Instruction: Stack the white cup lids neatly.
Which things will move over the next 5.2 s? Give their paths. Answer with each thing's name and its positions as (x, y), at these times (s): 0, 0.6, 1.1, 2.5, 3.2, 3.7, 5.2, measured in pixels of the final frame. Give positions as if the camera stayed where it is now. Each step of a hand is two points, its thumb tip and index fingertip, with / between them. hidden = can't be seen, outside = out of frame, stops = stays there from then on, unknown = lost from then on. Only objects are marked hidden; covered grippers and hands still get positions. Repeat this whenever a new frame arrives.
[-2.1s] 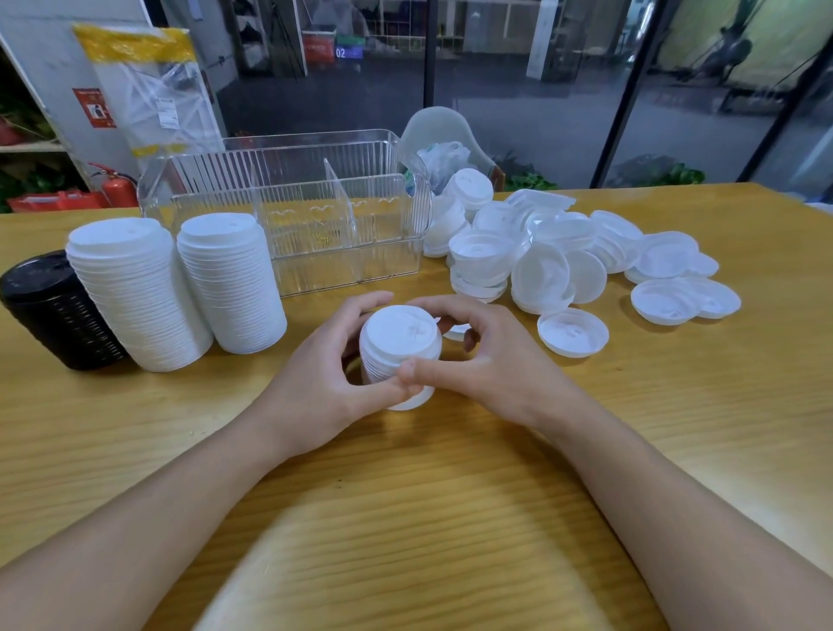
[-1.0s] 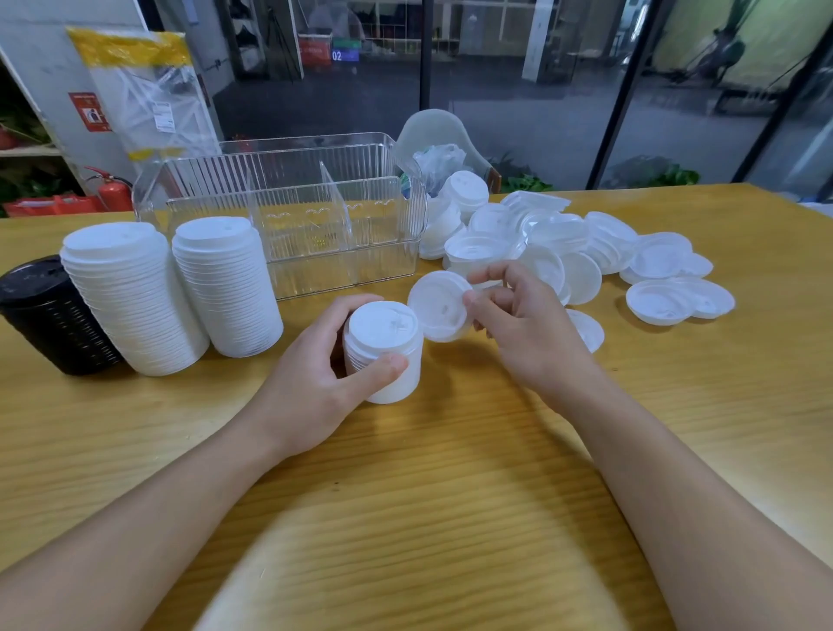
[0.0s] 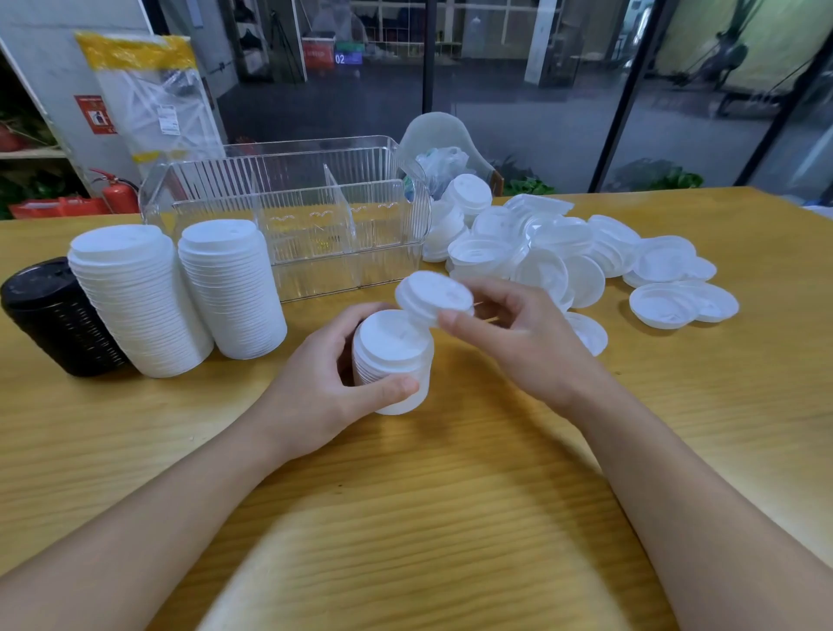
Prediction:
white cup lid: (435, 297) (396, 333) (396, 334) (397, 333) (396, 344) (394, 345) hidden
white cup lid: (479, 252) (479, 252) (479, 252) (450, 288) (444, 306) (438, 307) (394, 330)
left hand: (415, 385)/(399, 310) (424, 388)/(387, 290) (424, 391)/(392, 294) (413, 367)/(403, 313) (411, 386)/(404, 318) (413, 391)/(403, 320) (429, 384)/(397, 315)
right hand: (445, 317)/(438, 294) (409, 363)/(402, 308) (408, 359)/(401, 308) (462, 310)/(470, 311) (468, 296)/(452, 282) (447, 337)/(450, 280) (404, 340)/(420, 290)

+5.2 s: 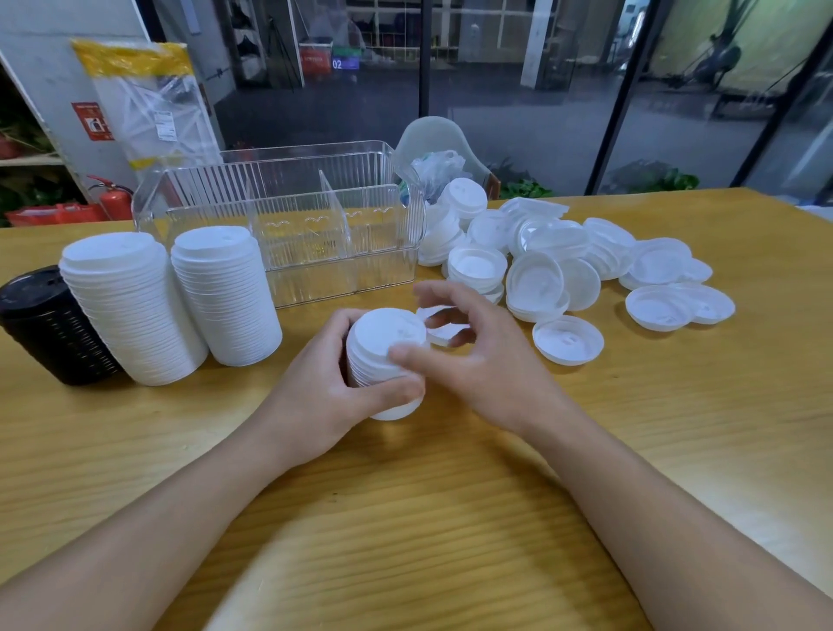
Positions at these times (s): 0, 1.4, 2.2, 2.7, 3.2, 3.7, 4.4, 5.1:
white cup lid: (388, 336) (370, 333) hidden hidden hidden hidden hidden hidden
white cup lid: (442, 325) (429, 318) (399, 311) (391, 326) (387, 322) (384, 323) stops
white cup lid: (476, 264) (476, 264) (476, 264) (476, 264) (476, 264) (454, 289) (448, 301) (464, 278)
left hand: (423, 390)/(391, 320) (405, 371)/(378, 311) (407, 363)/(386, 308) (412, 373)/(379, 297) (412, 364)/(388, 294) (407, 365)/(387, 296) (407, 365)/(386, 296) (404, 374)/(386, 307)
right hand: (398, 346)/(414, 295) (454, 319)/(440, 281) (405, 327)/(420, 305) (388, 345)/(413, 317) (450, 312)/(482, 250) (460, 326)/(459, 296) (443, 329)/(464, 329) (481, 277)/(486, 282)

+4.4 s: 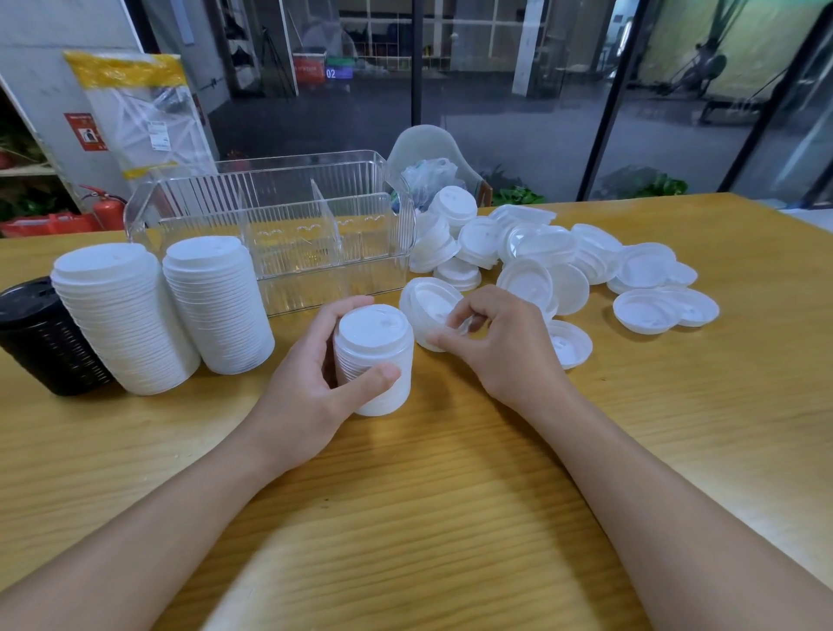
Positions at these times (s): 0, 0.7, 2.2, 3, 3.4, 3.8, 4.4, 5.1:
stack of white cup lids: (374, 360) (373, 366) (375, 369) (379, 368) (377, 369) (383, 385) stops
white cup lid: (436, 307) (451, 285) (371, 334) (379, 335) (376, 337) (381, 353) stops
white cup lid: hidden (429, 300) (429, 300) (438, 304) (449, 282) (441, 313) (446, 305) (433, 302)
left hand: (397, 371)/(375, 303) (393, 379)/(376, 314) (397, 385)/(372, 324) (391, 361)/(380, 303) (392, 372)/(383, 312) (391, 392)/(394, 328) stops
right hand: (433, 334)/(453, 334) (468, 283)/(473, 288) (379, 359)/(381, 319) (449, 335)/(446, 333) (448, 313)/(458, 313) (454, 294)/(469, 284) (431, 329)/(458, 279) (447, 311)/(453, 290)

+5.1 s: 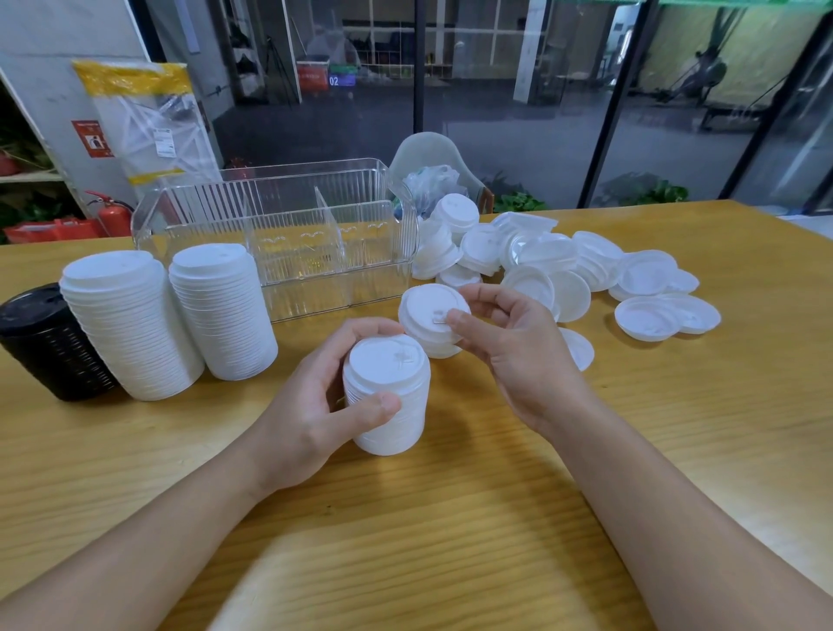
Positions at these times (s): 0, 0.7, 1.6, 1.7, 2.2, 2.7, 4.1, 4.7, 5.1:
stack of white cup lids: (387, 394) (389, 396) (393, 389) (392, 386) (374, 375) (375, 376) (375, 377) (375, 385) (382, 382)
white cup lid: (436, 310) (427, 303) (393, 353) (391, 351) (373, 340) (373, 342) (373, 342) stops
white cup lid: (424, 306) (424, 306) (424, 306) (424, 306) (428, 304) (439, 314) (432, 319) (425, 324) (413, 310)
left hand: (395, 400)/(399, 334) (398, 409)/(383, 342) (406, 411)/(386, 325) (405, 407)/(385, 318) (390, 367)/(382, 313) (389, 371)/(382, 317) (393, 370)/(385, 319) (387, 381)/(386, 327) (401, 382)/(392, 327)
right hand: (449, 318)/(456, 297) (439, 331)/(448, 288) (404, 369)/(391, 322) (425, 333)/(411, 300) (430, 337)/(435, 319) (431, 338)/(447, 316) (431, 336)/(447, 342) (428, 359)/(430, 299) (434, 330)/(428, 290)

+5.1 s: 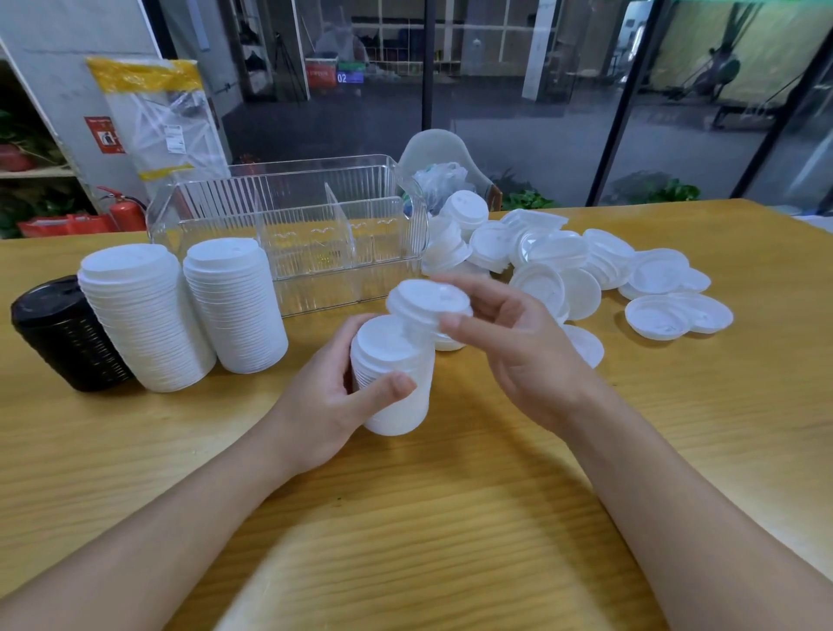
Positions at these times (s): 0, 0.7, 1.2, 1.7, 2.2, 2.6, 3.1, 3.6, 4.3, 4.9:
white cup lid: (428, 303) (392, 338) (388, 334) (388, 334) (388, 338) (390, 344) hidden hidden hidden hidden
white cup lid: (448, 340) (448, 340) (439, 315) (447, 314) (439, 317) (452, 325) (402, 323) (395, 328) stops
white cup lid: hidden hidden hidden (448, 335) (448, 335) (448, 335) (448, 335) (448, 335) (446, 327) (461, 314)
left hand: (412, 376)/(403, 322) (414, 378)/(398, 318) (400, 366)/(396, 318) (402, 364)/(397, 317) (401, 369)/(398, 325) (400, 377)/(400, 328) (422, 369)/(391, 317) (425, 372)/(395, 316) (400, 360)/(392, 311) (400, 370)/(400, 322)
right hand: (446, 325)/(439, 286) (408, 364)/(399, 308) (447, 345)/(443, 343) (450, 336)/(461, 342) (446, 332)/(461, 273) (440, 353)/(443, 302) (396, 337)/(402, 298) (399, 337)/(397, 298) (448, 350)/(450, 353) (487, 290)/(491, 282)

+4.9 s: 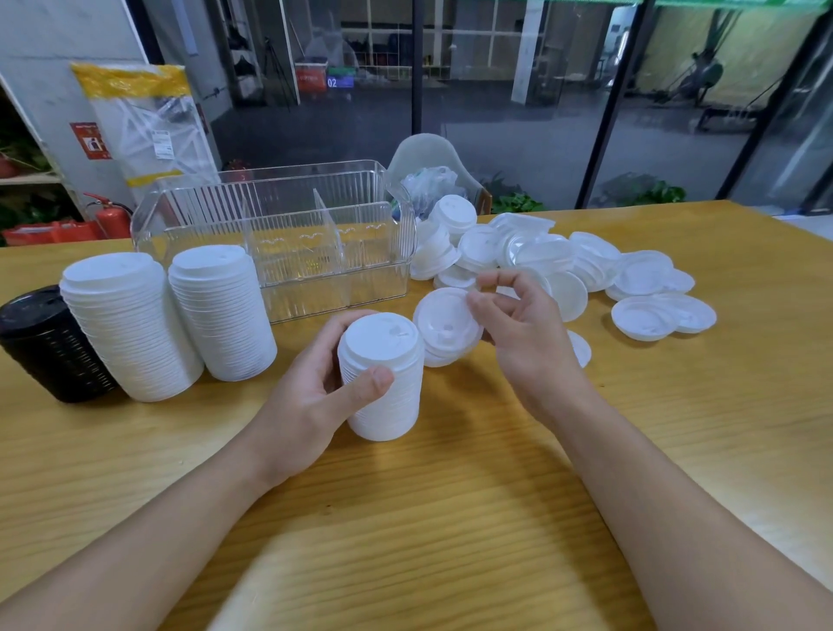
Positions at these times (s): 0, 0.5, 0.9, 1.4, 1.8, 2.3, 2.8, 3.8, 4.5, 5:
white cup lid: (448, 319) (441, 316) (453, 291) (392, 344) (391, 346) (377, 338) (376, 337) hidden hidden hidden
white cup lid: (440, 356) (440, 356) (440, 356) (439, 350) (438, 346) (437, 342) (438, 306) (384, 332) (377, 332) (376, 333)
nested white cup lids: (526, 280) (526, 280) (526, 280) (526, 280) (526, 280) (526, 280) (526, 280) (526, 280) (526, 280) (513, 312)
left hand: (387, 375)/(387, 327) (393, 385)/(397, 332) (394, 386)/(394, 331) (403, 389)/(391, 333) (408, 393)/(391, 330) (386, 380)/(385, 315) (385, 381)/(389, 325) (398, 378)/(393, 319) stops
right hand: (473, 294)/(478, 286) (430, 330)/(444, 293) (448, 313)/(461, 273) (415, 361)/(394, 317) (412, 351)/(395, 313) (414, 380)/(423, 356) (452, 320)/(453, 312) (403, 360)/(395, 307) (449, 315)/(455, 287) (485, 349)/(498, 309)

